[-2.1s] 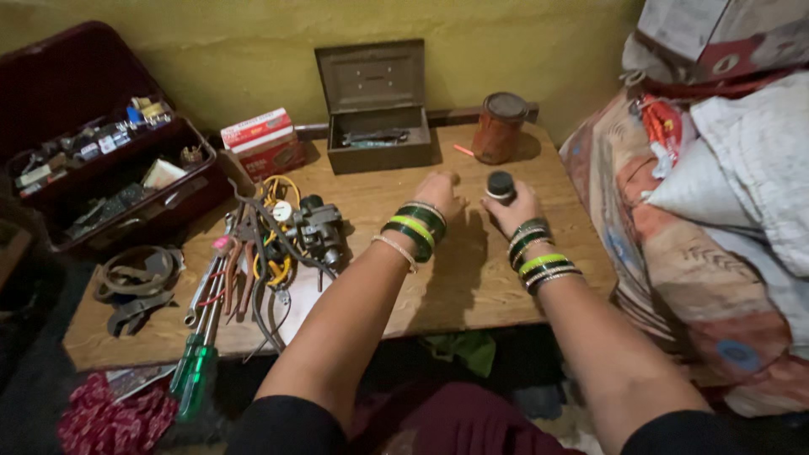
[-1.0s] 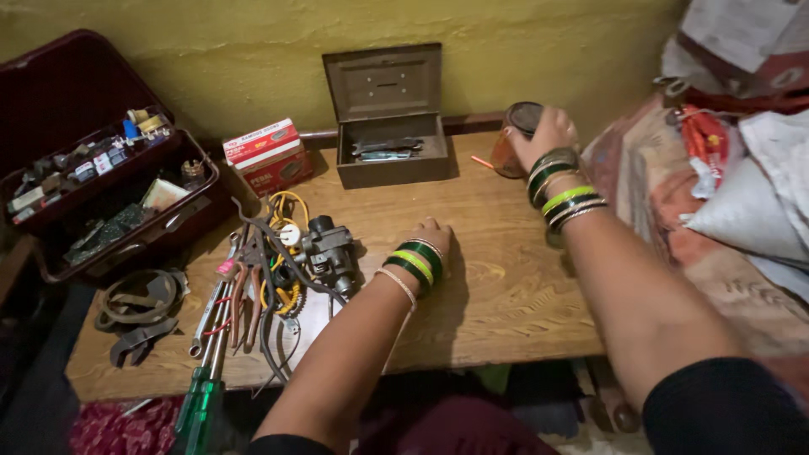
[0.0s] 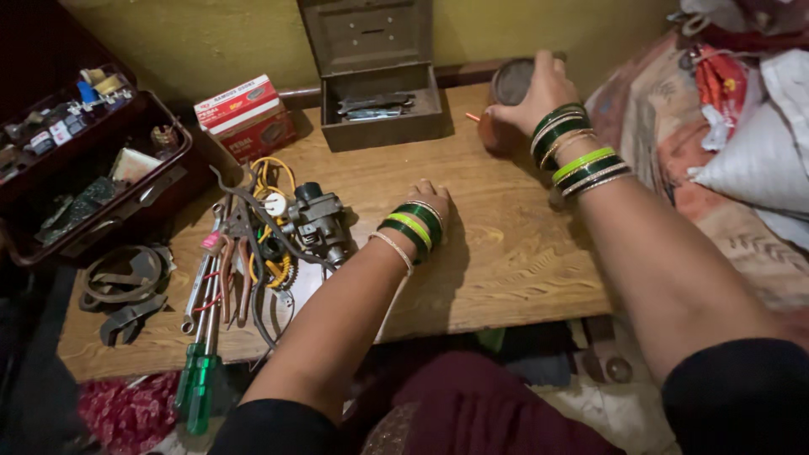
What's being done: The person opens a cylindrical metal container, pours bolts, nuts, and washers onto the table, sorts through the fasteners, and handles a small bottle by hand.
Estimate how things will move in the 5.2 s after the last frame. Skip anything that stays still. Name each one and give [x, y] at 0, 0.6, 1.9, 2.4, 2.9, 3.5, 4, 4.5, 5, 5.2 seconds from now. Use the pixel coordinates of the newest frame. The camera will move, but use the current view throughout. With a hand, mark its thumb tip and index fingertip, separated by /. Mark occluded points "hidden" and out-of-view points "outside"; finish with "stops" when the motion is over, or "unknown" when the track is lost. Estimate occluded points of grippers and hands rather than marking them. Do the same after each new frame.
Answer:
orange cylindrical metal can: [507, 114] [468, 185] [472, 184] [461, 186] [473, 183] [474, 192] [452, 188] [428, 192] [425, 195] [444, 195]
round dark metal lid: [514, 82] [468, 160] [512, 160] [502, 173] [506, 178] [514, 187] stops
left hand: [441, 243]/[439, 183] [435, 214]/[426, 193] [451, 169]/[449, 150] [445, 175]/[442, 161] [433, 172]/[436, 160] [431, 158]/[449, 169] [415, 180]/[429, 174] [406, 184]/[423, 173] [395, 187]/[421, 172] [403, 190]/[419, 183]
right hand: [492, 114]/[539, 66] [457, 193]/[483, 135] [525, 147]/[532, 154] [506, 164]/[511, 146] [519, 164]/[477, 168] [501, 168]/[493, 167] [461, 169]/[487, 149] [419, 188]/[464, 136] [425, 188]/[464, 143] [457, 173]/[469, 154]

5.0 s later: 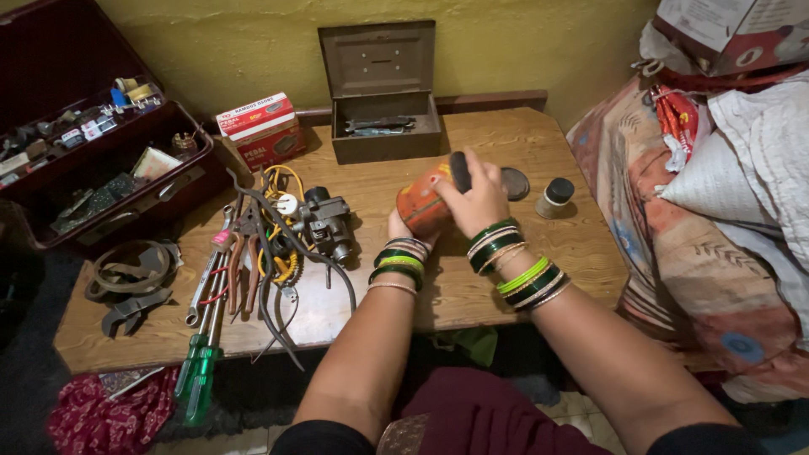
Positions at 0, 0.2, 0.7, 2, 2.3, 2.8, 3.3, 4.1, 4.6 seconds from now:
orange cylindrical metal can: [432, 196] [448, 198] [476, 195] [475, 211] [469, 207] [443, 206] [435, 205] [435, 200] [442, 208]
pile of bolts, nuts and washers: hidden [414, 221] [434, 200] [438, 232] [430, 232] [425, 242] stops
left hand: [403, 190]/[427, 178] [409, 196]/[423, 190] [423, 200]/[421, 195] [424, 235]/[409, 199] [408, 231]/[396, 198] [410, 233]/[403, 206] stops
right hand: [437, 184]/[471, 147] [465, 173]/[473, 160] [505, 169]/[493, 175] [498, 182]/[488, 187] [488, 176]/[482, 176] [437, 188]/[469, 157] [421, 210]/[442, 159] [419, 207]/[433, 154] [427, 205]/[444, 159]

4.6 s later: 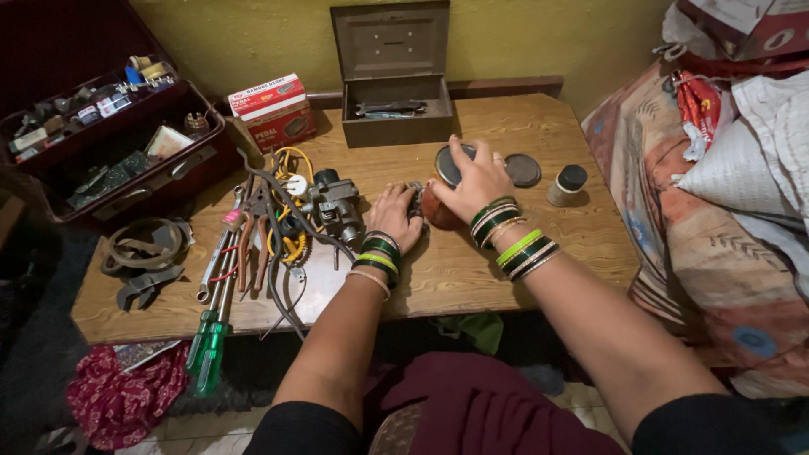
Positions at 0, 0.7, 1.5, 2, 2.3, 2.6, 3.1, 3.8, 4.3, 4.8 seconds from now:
orange cylindrical metal can: [449, 188] [449, 184] [441, 187] [487, 162] [491, 175] [491, 183] [496, 189] [447, 182] [447, 169] [489, 171]
left hand: [415, 217]/[410, 187] [416, 216]/[411, 186] [416, 215]/[411, 186] [415, 218]/[409, 187] [416, 218]/[408, 187] [415, 217]/[408, 185] [409, 208]/[405, 180] [411, 182]/[439, 173] [419, 178]/[433, 170] [427, 204]/[433, 201]
right hand: [434, 185]/[453, 138] [432, 191]/[448, 140] [426, 202]/[433, 145] [512, 137]/[507, 132] [525, 147]/[518, 150] [529, 158]/[507, 159] [533, 161]/[497, 164] [440, 176]/[471, 126] [452, 159]/[481, 119] [530, 145]/[514, 148]

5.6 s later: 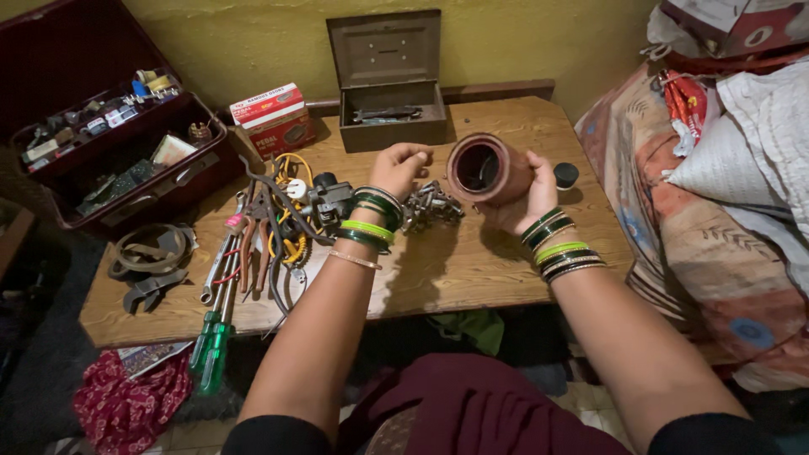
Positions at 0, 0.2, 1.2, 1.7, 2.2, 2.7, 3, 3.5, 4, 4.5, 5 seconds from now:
orange cylindrical metal can: [490, 171] [485, 174] [462, 165] [482, 170] [478, 164] [475, 173] [474, 170] [477, 155] [443, 142] [484, 156] [465, 161]
left hand: [421, 156]/[429, 154] [434, 160]/[441, 165] [424, 188]/[430, 189] [416, 218]/[413, 204] [456, 182]/[439, 162] [466, 194]/[456, 124] [460, 201]/[455, 123] [417, 146]/[434, 149] [418, 149]/[437, 135] [426, 198]/[423, 199] [457, 159]/[423, 119]
right hand: [528, 152]/[494, 149] [530, 150]/[496, 151] [479, 136]/[501, 113] [497, 144]/[520, 129] [518, 136]/[503, 136] [505, 165]/[494, 163] [500, 151]/[482, 157] [507, 137]/[497, 138] [440, 149]/[455, 100] [514, 135]/[502, 137] [500, 140]/[475, 147]

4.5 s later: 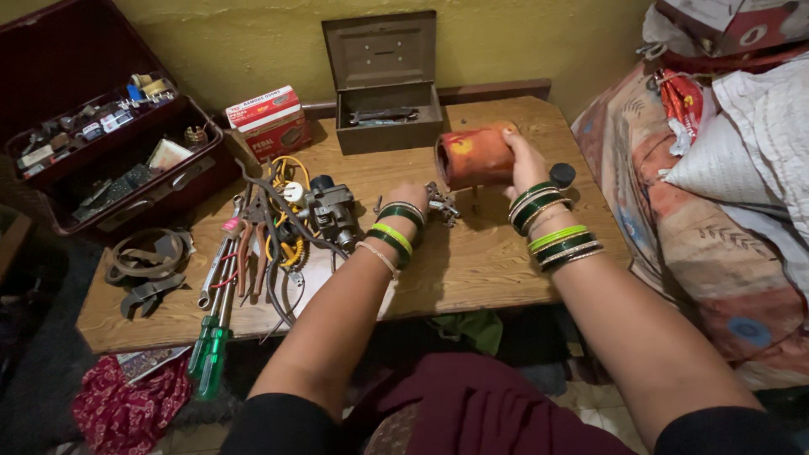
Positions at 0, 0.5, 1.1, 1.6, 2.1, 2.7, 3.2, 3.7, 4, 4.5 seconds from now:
orange cylindrical metal can: [478, 157] [459, 160] [369, 151] [372, 137] stops
left hand: [422, 198]/[419, 199] [452, 159]/[418, 118] [396, 166]/[362, 107] [390, 152]/[356, 108] [457, 151]/[457, 138] [451, 151]/[441, 123] [460, 168]/[451, 148] [458, 203]/[463, 184] [420, 200]/[430, 177] [427, 214]/[414, 188]
right hand: [509, 134]/[499, 135] [496, 138]/[471, 146] [511, 137]/[518, 127] [475, 193]/[486, 168] [462, 210]/[471, 178] [442, 216]/[452, 185] [460, 203]/[466, 176] [472, 206]/[477, 175] [469, 207]/[474, 178] [455, 213]/[455, 182]

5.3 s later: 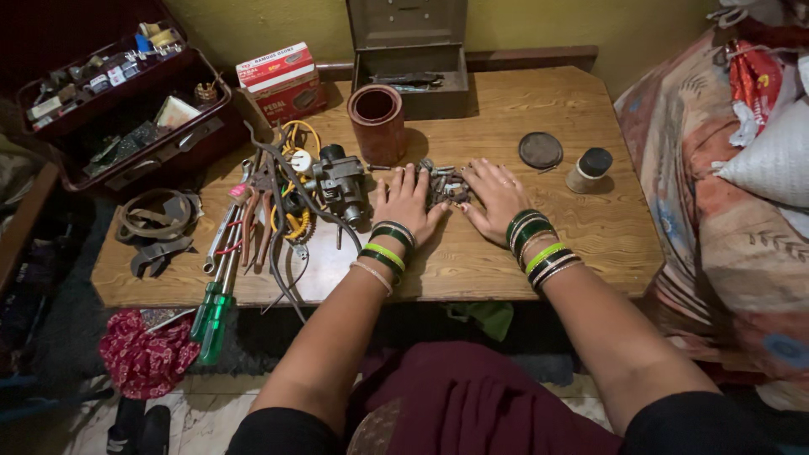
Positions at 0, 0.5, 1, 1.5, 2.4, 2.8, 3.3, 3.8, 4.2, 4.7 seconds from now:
pile of bolts, nuts and washers: [444, 185] [451, 186] [439, 186] [429, 186] [466, 193] [469, 198] [482, 198] [472, 197] [466, 198] [487, 199]
left hand: [446, 205]/[423, 167] [463, 209]/[442, 170] [413, 176]/[392, 160] [416, 177]/[393, 157] [463, 194]/[450, 165] [429, 170]/[420, 146] [472, 184]/[465, 161] [435, 176]/[428, 154] [446, 197]/[432, 169] [486, 187]/[473, 161]
right hand: [464, 206]/[465, 169] [468, 208]/[467, 174] [461, 196]/[469, 159] [434, 188]/[427, 155] [470, 201]/[470, 168] [493, 176]/[497, 149] [494, 189]/[494, 162] [500, 188]/[499, 162] [489, 196]/[489, 167] [493, 196]/[496, 167]

